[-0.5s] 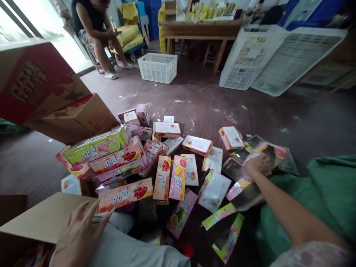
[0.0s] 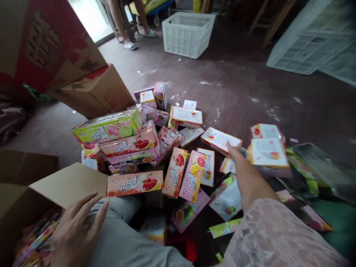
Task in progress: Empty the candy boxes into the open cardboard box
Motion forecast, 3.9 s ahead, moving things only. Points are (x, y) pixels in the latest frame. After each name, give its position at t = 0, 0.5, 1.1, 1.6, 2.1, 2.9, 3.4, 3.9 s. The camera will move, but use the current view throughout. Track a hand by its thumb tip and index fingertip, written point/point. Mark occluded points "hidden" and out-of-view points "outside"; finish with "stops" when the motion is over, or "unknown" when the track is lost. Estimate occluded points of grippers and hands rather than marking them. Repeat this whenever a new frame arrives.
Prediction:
orange-red pomegranate candy box: (221, 140) (221, 140) (214, 144) (157, 195) hidden outside outside outside
left hand: (106, 207)/(102, 197) (105, 208)/(103, 201) (108, 197)/(107, 194) (89, 234)/(91, 210) unknown

